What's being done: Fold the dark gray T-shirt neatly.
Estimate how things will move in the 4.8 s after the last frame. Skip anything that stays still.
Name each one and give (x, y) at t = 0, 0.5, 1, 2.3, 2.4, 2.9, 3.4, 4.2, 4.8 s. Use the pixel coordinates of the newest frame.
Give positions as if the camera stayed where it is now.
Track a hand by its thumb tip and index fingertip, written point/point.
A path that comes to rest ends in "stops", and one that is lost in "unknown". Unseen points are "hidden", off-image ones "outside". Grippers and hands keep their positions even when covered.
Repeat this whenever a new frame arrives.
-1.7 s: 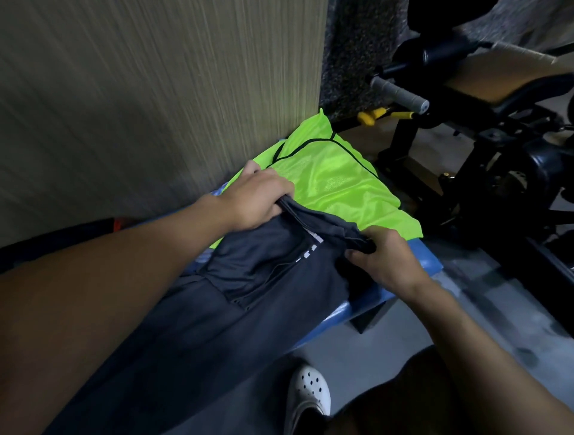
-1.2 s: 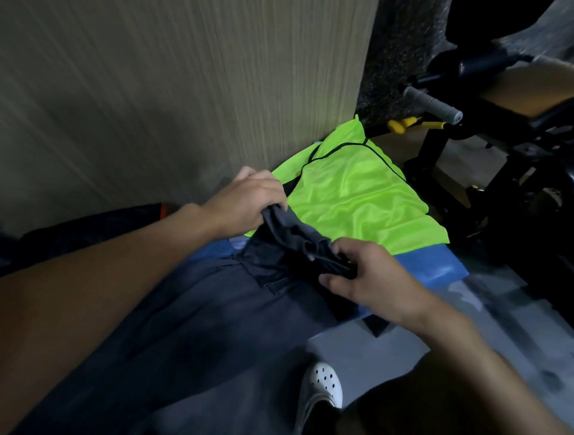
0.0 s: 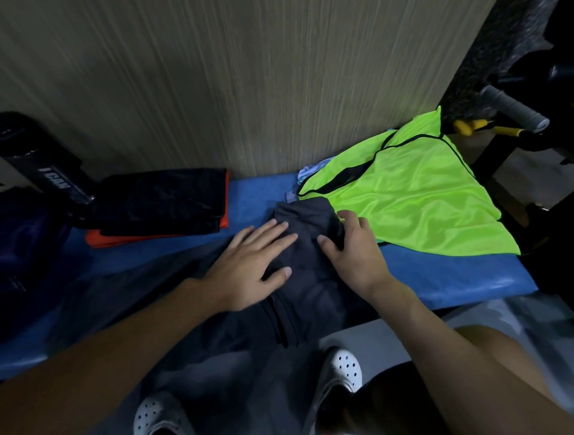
dark gray T-shirt: (242, 291) (236, 276) (233, 271) (196, 310) (195, 311) (176, 311) (215, 292) (269, 287) (269, 285)
left hand: (288, 268)/(294, 232) (276, 274)/(280, 238) (233, 285)/(242, 253) (88, 341)/(51, 359) (90, 344)/(53, 365) (57, 346)/(61, 357) (128, 310)/(117, 302) (210, 286)/(208, 263) (265, 334)/(236, 272)
right hand: (317, 238)/(336, 215) (319, 220)/(334, 189) (277, 265)/(283, 244) (96, 279)/(87, 246) (102, 277)/(92, 242) (84, 260)/(73, 254) (167, 217)/(154, 213) (255, 232)/(240, 233) (251, 229)/(244, 221)

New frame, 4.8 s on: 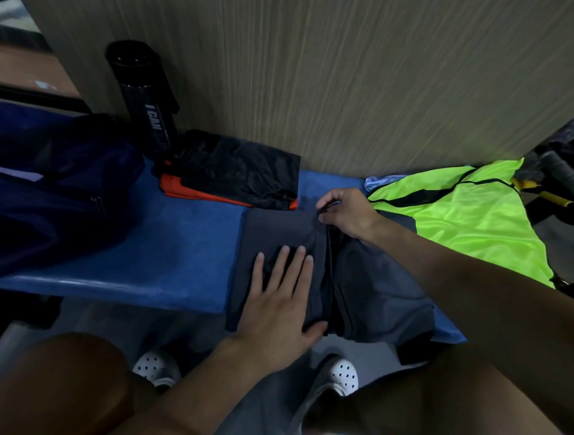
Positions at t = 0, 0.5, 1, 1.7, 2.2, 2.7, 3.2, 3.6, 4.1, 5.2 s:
dark gray T-shirt: (332, 278) (329, 279) (333, 280) (324, 284) (322, 282) (333, 273) (332, 277) (339, 280) (347, 265) (342, 251)
left hand: (325, 323)/(306, 257) (314, 320)/(316, 289) (290, 289)/(290, 255) (242, 307)/(236, 306) (239, 302)/(236, 290) (256, 307)/(254, 274) (376, 241)/(395, 218) (400, 255)/(427, 240) (400, 218)/(407, 213) (281, 247)/(307, 222)
right hand: (320, 220)/(319, 211) (316, 221)/(317, 209) (288, 215)/(285, 201) (248, 220)/(248, 220) (259, 199)/(260, 196) (258, 247)/(254, 218) (405, 276)/(421, 264) (399, 295)/(422, 293) (426, 285)/(444, 297) (337, 330)/(340, 291)

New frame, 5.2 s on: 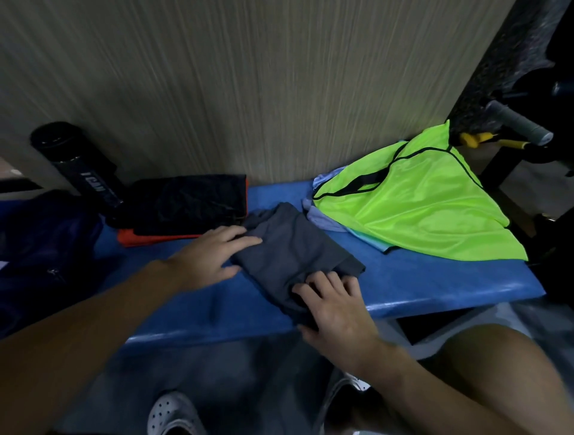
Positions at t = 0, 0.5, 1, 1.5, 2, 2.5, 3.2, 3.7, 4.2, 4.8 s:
dark gray T-shirt: (294, 256) (306, 268) (309, 270) (306, 272) (308, 274) (311, 272) (313, 270) (311, 271) stops
left hand: (240, 267)/(258, 237) (277, 283)/(272, 272) (286, 268)/(285, 236) (263, 236)/(257, 227) (252, 243)/(259, 225) (251, 234)/(252, 238) (272, 302)/(259, 287) (237, 300)/(233, 308) (266, 303)/(276, 279) (299, 261)/(301, 234)
right hand: (301, 332)/(297, 294) (363, 306)/(347, 289) (351, 262)/(354, 272) (358, 230)/(359, 238) (373, 229)/(372, 238) (385, 230)/(386, 240) (368, 279)/(378, 269) (389, 292)/(389, 280) (370, 309)/(366, 285) (320, 273)/(332, 254)

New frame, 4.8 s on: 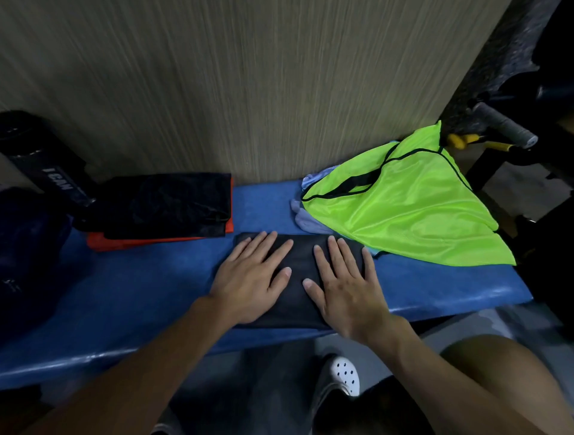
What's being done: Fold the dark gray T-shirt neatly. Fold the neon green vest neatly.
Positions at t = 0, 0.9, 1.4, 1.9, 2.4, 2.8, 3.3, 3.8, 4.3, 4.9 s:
dark gray T-shirt: (298, 280) (292, 279) (278, 266) (161, 181) (159, 199) (165, 201) (153, 198) stops
neon green vest: (414, 202) (414, 202) (414, 202) (414, 202) (414, 202) (414, 202) (414, 202) (414, 206) (414, 202) (399, 193)
left hand: (286, 268)/(289, 238) (273, 284)/(261, 246) (250, 275)/(230, 231) (138, 181)/(111, 148) (151, 206)/(140, 179) (157, 207)/(152, 185) (206, 171)/(203, 160) (333, 211)/(328, 195) (346, 187)/(343, 188) (404, 138)/(420, 117)
right hand: (308, 279)/(321, 258) (318, 284)/(347, 228) (310, 258)/(340, 198) (199, 177)/(220, 119) (171, 206)/(183, 181) (178, 209)/(183, 183) (235, 211)/(244, 200) (384, 254)/(384, 246) (396, 236)/(399, 235) (459, 182)/(450, 194)

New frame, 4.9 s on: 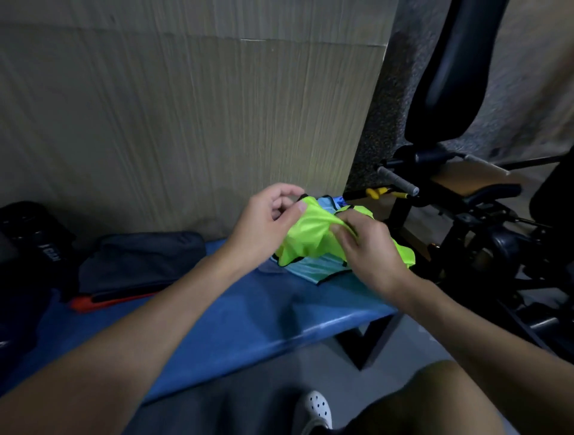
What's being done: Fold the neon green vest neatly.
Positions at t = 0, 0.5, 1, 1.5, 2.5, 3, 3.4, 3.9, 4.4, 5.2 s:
neon green vest: (323, 235) (351, 314) (291, 319) (285, 333) (290, 332) (283, 324) (290, 338) (264, 343) (240, 344) (279, 341)
left hand: (302, 205)/(306, 196) (321, 240)/(320, 243) (313, 246)/(313, 237) (307, 230)/(308, 234) (289, 240)/(300, 228) (287, 251)/(285, 210) (293, 249)/(293, 252) (288, 228)/(275, 251) (259, 222)/(248, 244) (242, 246)/(239, 254)
right hand: (335, 224)/(333, 231) (400, 231)/(398, 239) (350, 232)/(352, 243) (307, 261)/(300, 248) (318, 243)/(325, 234) (315, 264)/(320, 275) (310, 252)/(315, 254) (300, 274)/(322, 276) (257, 290)/(272, 259) (275, 224)/(286, 208)

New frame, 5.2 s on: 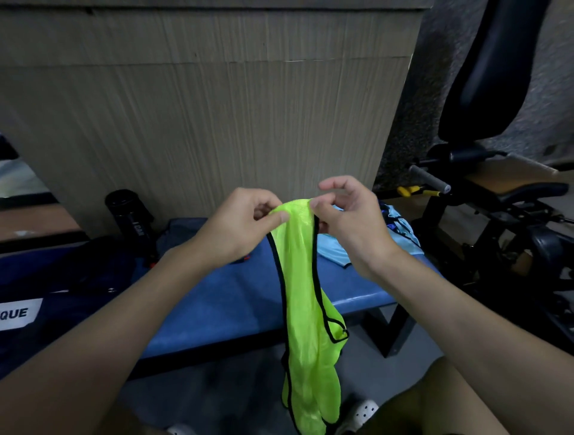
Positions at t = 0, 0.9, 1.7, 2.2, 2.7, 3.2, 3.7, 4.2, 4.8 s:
neon green vest: (309, 314) (250, 310) (272, 302) (279, 309) (318, 324) (297, 309) (317, 315) (274, 311) (276, 307)
left hand: (287, 216)/(285, 221) (265, 190)/(273, 198) (275, 197)/(268, 198) (281, 211)/(277, 191) (294, 249)/(291, 253) (296, 246)/(294, 220) (289, 244)/(301, 243) (285, 242)/(300, 238) (267, 229)/(277, 225)
right hand: (311, 200)/(319, 188) (282, 218)/(282, 227) (284, 265)/(294, 270) (290, 257)/(298, 263) (296, 247)/(305, 253) (314, 237)/(323, 252) (308, 246)/(312, 258) (290, 270)/(304, 264) (312, 290)/(313, 283)

